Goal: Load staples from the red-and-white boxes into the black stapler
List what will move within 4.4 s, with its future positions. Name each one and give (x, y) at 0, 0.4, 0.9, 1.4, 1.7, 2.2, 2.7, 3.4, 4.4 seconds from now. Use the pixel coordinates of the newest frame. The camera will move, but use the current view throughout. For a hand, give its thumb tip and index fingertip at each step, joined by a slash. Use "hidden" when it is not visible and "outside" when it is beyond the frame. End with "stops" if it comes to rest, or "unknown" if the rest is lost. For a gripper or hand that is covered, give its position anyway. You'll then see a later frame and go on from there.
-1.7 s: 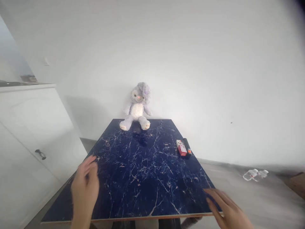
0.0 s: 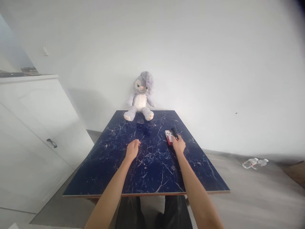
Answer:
black stapler with orange button: (175, 134) (133, 133) (115, 137) (117, 139) stops
red-and-white staple box: (170, 139) (128, 139) (108, 140) (105, 142) (106, 141) (99, 142) (102, 140) (107, 137) (103, 143)
small white patterned box: (168, 133) (128, 134) (112, 135) stops
left hand: (137, 139)/(140, 144) (113, 141)/(113, 139) (107, 143)/(106, 139) (108, 144)/(105, 140) (108, 144)/(104, 140) (98, 143)/(97, 142) unknown
right hand: (174, 136)/(176, 134) (133, 137)/(134, 135) (118, 142)/(123, 132) (127, 138)/(127, 132) (131, 139)/(128, 134) (127, 140)/(125, 136) (127, 138)/(126, 132) (126, 139)/(127, 140) (125, 147)/(125, 146)

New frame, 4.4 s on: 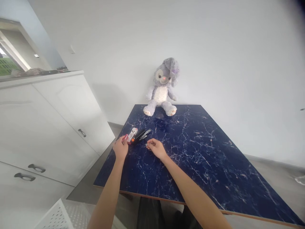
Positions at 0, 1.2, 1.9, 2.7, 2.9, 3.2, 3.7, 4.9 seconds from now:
red-and-white staple box: (131, 136) (131, 136) (141, 140) (142, 142) (142, 142) (141, 142) (142, 143) (141, 139)
left hand: (126, 140)/(126, 136) (130, 138)/(129, 135) (138, 141)/(138, 138) (139, 142)/(140, 139) (139, 142)/(139, 139) (138, 141)/(139, 139) (138, 142)/(139, 139) (137, 139)/(136, 136)
right hand: (148, 144)/(148, 144) (148, 143)/(147, 143) (151, 141)/(151, 139) (149, 141)/(151, 139) (149, 141)/(150, 140) (148, 141)/(150, 139) (149, 142)/(149, 140) (150, 139)/(152, 138)

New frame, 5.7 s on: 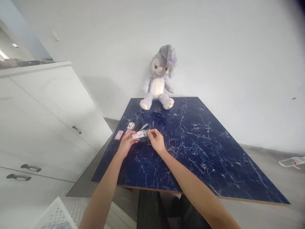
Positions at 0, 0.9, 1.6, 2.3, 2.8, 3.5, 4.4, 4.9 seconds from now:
black stapler with orange button: (140, 127) (140, 127) (140, 127) (140, 127) (137, 131) (141, 134) (140, 134) (142, 138)
red-and-white staple box: (139, 134) (140, 135) (141, 135) (122, 137) hidden hidden (125, 151) (128, 154)
left hand: (136, 136)/(135, 133) (137, 137)/(137, 133) (139, 139)/(139, 133) (126, 135)/(125, 131) (133, 139)/(132, 132) (128, 139)/(127, 134) (132, 144)/(129, 137) (130, 144)/(127, 138)
right hand: (149, 132)/(149, 133) (149, 133)/(151, 132) (146, 135)/(144, 133) (150, 132)/(151, 125) (152, 128)/(155, 118) (153, 128)/(154, 121) (149, 132)/(146, 127) (148, 141)/(148, 138)

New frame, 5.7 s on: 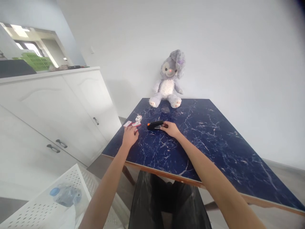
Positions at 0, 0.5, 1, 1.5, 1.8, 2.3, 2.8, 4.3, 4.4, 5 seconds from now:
black stapler with orange button: (156, 125) (143, 123) (144, 122) (178, 125) (175, 128) (169, 124) (171, 124) (173, 126) (173, 126) (177, 128)
red-and-white staple box: (127, 123) (127, 123) (127, 123) (127, 123) (127, 123) (127, 123) hidden (184, 132) (186, 132) (187, 125)
red-and-white staple box: (135, 125) (149, 133) (163, 142) stops
red-and-white staple box: (136, 123) (136, 123) (136, 123) (136, 123) (136, 123) (145, 127) (155, 130) (161, 133) stops
small white patterned box: (139, 118) (139, 118) (139, 118) (139, 118) (139, 118) (149, 119) (159, 123) hidden hidden (168, 121)
left hand: (137, 131)/(137, 128) (132, 131)/(131, 125) (140, 128)/(141, 120) (173, 125)/(174, 121) (160, 119)/(161, 117) (151, 120)/(150, 118) (156, 120)/(157, 119) (165, 128)/(167, 125) (165, 128)/(167, 125) (168, 130)/(170, 126)
right hand: (160, 128)/(162, 128) (149, 124)/(148, 119) (162, 134)/(159, 130) (184, 131)/(184, 125) (180, 132)/(182, 132) (175, 127)/(176, 127) (176, 129)/(179, 129) (191, 135)/(185, 130) (191, 134)/(185, 131) (195, 129)/(189, 123)

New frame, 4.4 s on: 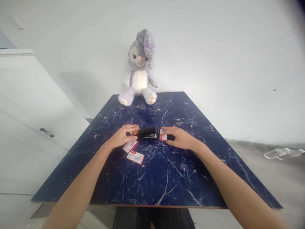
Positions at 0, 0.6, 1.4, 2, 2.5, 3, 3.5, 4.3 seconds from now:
red-and-white staple box: (163, 135) (163, 127) (146, 127) stops
left hand: (136, 137)/(140, 130) (140, 138)/(143, 132) (141, 138)/(140, 133) (141, 138)/(140, 136) (141, 137)/(141, 134) (141, 137)/(141, 136) stops
right hand: (168, 139)/(161, 136) (172, 131)/(165, 124) (168, 134)/(163, 123) (163, 139)/(160, 134) (162, 140)/(160, 135) (162, 139)/(160, 131) stops

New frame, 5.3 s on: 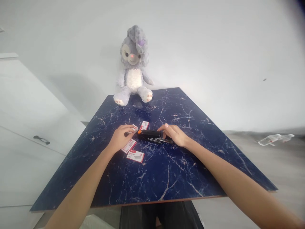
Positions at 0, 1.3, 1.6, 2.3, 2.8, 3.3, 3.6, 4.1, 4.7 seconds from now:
black stapler with orange button: (151, 135) (147, 141) stops
red-and-white staple box: (135, 156) (135, 156) (136, 156) (143, 133) (143, 137) (140, 139) (131, 134) (139, 136) (140, 136)
small white patterned box: (135, 128) (129, 130) (130, 130) (130, 129) stops
left hand: (133, 133)/(135, 132) (132, 134)/(129, 128) (128, 128)/(129, 126) (133, 131)/(139, 127) (134, 137)/(139, 130) (136, 134)/(135, 134) (127, 128)/(128, 129) (133, 133)/(133, 132) (135, 134)/(135, 132)
right hand: (166, 124)/(158, 132) (150, 177)/(151, 168) (146, 183)/(140, 168) (150, 151)/(144, 143) (152, 151)/(147, 148) (151, 153)/(146, 148) (152, 152)/(146, 147) (153, 146)/(147, 138) (154, 141)/(150, 138)

